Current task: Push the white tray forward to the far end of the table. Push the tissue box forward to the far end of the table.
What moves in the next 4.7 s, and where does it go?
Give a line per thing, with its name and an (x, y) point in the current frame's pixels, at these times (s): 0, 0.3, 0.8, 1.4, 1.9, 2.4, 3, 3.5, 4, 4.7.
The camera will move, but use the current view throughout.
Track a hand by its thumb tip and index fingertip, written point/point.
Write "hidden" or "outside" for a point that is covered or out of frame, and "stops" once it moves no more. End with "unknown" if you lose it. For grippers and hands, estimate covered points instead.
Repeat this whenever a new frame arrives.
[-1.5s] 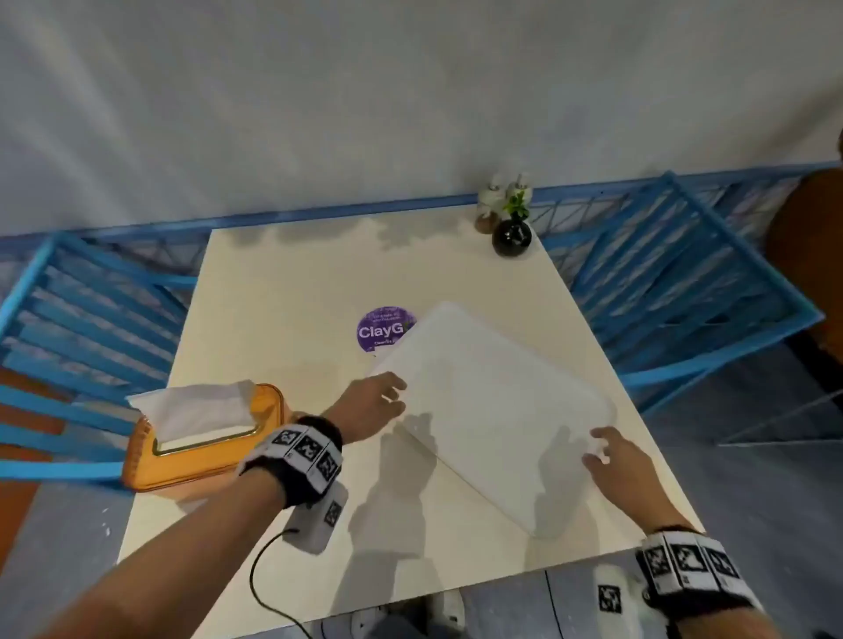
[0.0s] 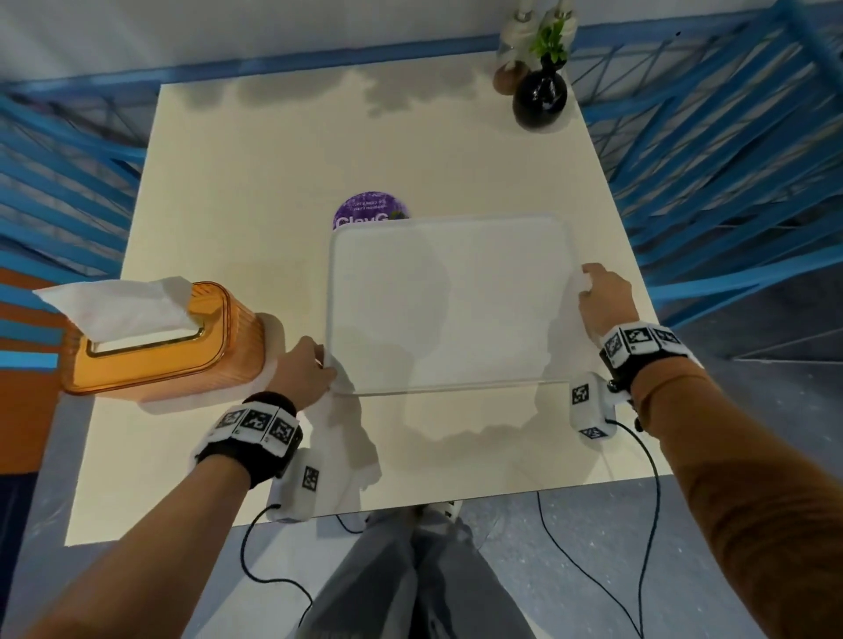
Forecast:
white rectangular tray: (454, 306) (457, 306) (432, 264) (401, 162) (393, 123) (392, 114) stops
orange tissue box: (158, 340) (158, 340) (158, 340) (158, 340) (158, 340) (158, 340) (158, 340) (158, 340) (184, 341) (210, 208)
left hand: (328, 371)/(323, 361) (332, 369)/(321, 364) (312, 327)/(306, 320) (294, 213)/(290, 215) (294, 169)/(288, 172) (295, 154)/(276, 150) (231, 5)/outside outside (93, 371)/(101, 359) (139, 210)/(144, 210)
right hand: (590, 292)/(587, 270) (599, 349)/(609, 335) (575, 297)/(569, 286) (522, 188)/(520, 190) (505, 143)/(510, 147) (497, 139)/(508, 139) (363, 70)/(349, 61) (226, 280)/(220, 263) (195, 352)/(214, 335) (241, 197)/(238, 185)

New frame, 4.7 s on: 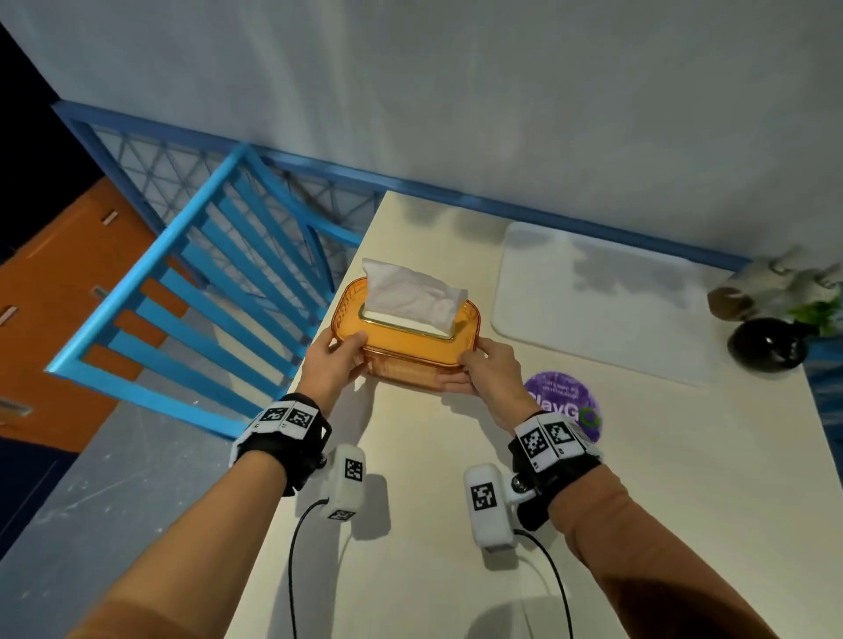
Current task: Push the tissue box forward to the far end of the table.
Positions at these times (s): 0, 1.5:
orange tissue box: (406, 333) (436, 210)
left hand: (363, 334)/(357, 326) (442, 204)/(380, 173)
right hand: (465, 360)/(457, 338) (460, 211)/(473, 197)

